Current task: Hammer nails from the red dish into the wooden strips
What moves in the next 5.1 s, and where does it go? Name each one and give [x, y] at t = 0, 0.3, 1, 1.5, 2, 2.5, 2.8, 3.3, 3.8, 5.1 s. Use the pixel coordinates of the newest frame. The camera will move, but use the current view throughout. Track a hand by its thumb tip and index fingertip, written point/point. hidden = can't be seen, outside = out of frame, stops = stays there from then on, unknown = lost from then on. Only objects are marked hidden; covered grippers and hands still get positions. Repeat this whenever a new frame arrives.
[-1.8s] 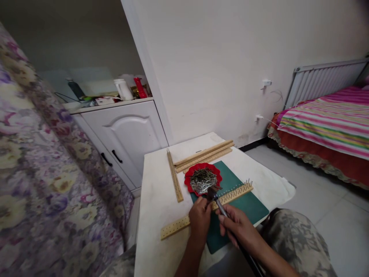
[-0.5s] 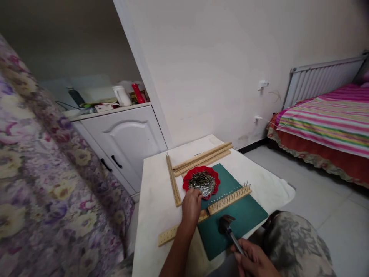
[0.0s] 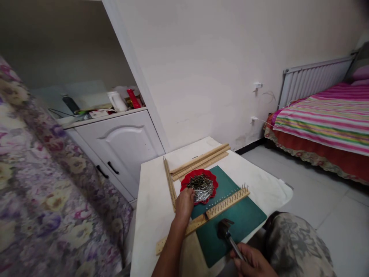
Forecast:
claw hammer: [234, 246] [234, 246] [235, 245] [237, 243] [244, 229] [245, 238] [244, 239] [241, 243] [241, 241] [220, 229]
steel nail: hidden hidden [194, 188] [197, 207] [224, 248] [229, 249] [232, 250] [208, 214] [209, 213] [206, 215]
left hand: [193, 194]/[195, 196] [196, 197]/[196, 197] [196, 195]/[196, 197] [196, 211]/[197, 217] [222, 247]/[222, 254] [225, 247]/[224, 247] [228, 248]/[227, 249] [209, 215]/[211, 217] [209, 215]/[211, 216] [207, 218]/[209, 223]
right hand: [233, 259]/[234, 263] [233, 259]/[235, 263] [234, 259]/[234, 262] [234, 257]/[234, 257] [235, 233]/[237, 227] [236, 246]/[238, 239] [235, 246]/[237, 240] [234, 249]/[235, 247] [234, 249]/[235, 246] [216, 237]/[217, 235]

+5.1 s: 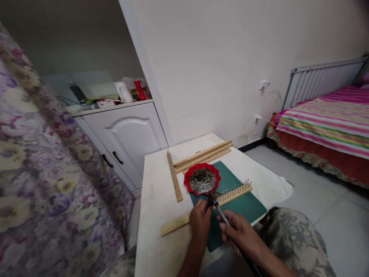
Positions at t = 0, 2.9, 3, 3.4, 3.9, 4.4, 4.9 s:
claw hammer: [223, 217] hidden [241, 227] [246, 227] [251, 227] [246, 230] [246, 230]
wooden strip studded with nails: [209, 207] [217, 201] stops
steel nail: hidden [199, 192] [208, 208] [236, 242] [237, 232] [215, 198] [215, 197]
left hand: [209, 207]/[211, 212] [194, 197]/[198, 199] [203, 212]/[206, 214] [231, 243]/[233, 246] [232, 229]/[230, 230] [213, 198]/[215, 200] [213, 198]/[216, 199]

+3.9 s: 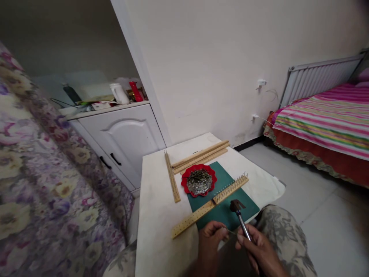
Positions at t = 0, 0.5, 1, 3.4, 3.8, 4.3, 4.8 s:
claw hammer: [244, 227] [239, 230] [239, 229] hidden hidden [239, 218] [242, 218]
steel nail: [231, 232] [211, 200] [211, 199] hidden hidden hidden hidden
steel nail: hidden hidden hidden [197, 182] [208, 196] [233, 229] [214, 211]
left hand: [226, 229]/[225, 230] [208, 200]/[211, 201] [209, 199]/[211, 201] [197, 185]/[198, 188] [205, 197]/[208, 200] [233, 233]/[231, 233] [215, 214]/[216, 216]

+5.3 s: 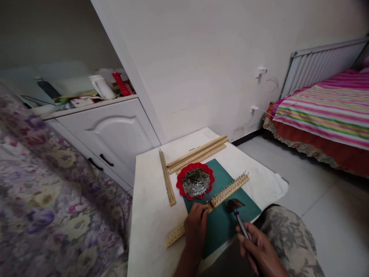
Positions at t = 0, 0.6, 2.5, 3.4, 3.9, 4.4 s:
steel nail: hidden hidden hidden hidden [195, 181] [197, 203]
left hand: [205, 210]/[209, 211] [207, 210]/[211, 211] [195, 184]/[195, 185] [194, 183]/[194, 186] [195, 183]/[196, 186] [199, 204]/[198, 207]

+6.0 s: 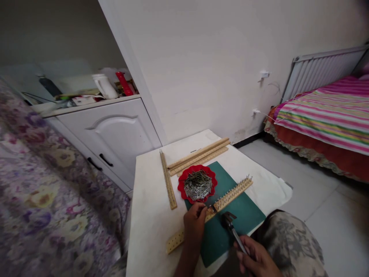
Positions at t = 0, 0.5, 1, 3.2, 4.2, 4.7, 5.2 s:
claw hammer: [239, 241] [237, 234] [218, 222] [241, 240] [245, 238] stops
steel nail: hidden hidden hidden [209, 208] [209, 221] [208, 214] [209, 214]
left hand: [206, 208]/[207, 209] [207, 209]/[208, 210] [206, 211]/[208, 214] [207, 210]/[209, 213] [210, 224]/[210, 226] [206, 217]/[209, 219] [206, 217]/[210, 218]
right hand: [236, 251]/[236, 252] [235, 242]/[233, 244] [214, 228]/[214, 226] [238, 253]/[238, 250] [243, 241]/[242, 246] stops

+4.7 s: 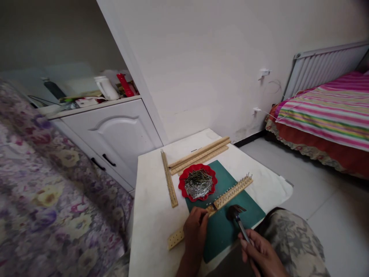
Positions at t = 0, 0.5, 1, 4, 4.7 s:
claw hammer: [244, 234] [244, 234] [225, 227] hidden [241, 233]
steel nail: hidden hidden hidden [195, 197] [230, 247]
left hand: [206, 215]/[209, 216] [206, 215]/[210, 215] [207, 215]/[211, 217] [195, 197]/[194, 197] [227, 245]/[226, 248]
right hand: [240, 238]/[241, 241] [240, 239]/[240, 242] [224, 231]/[223, 236] unknown

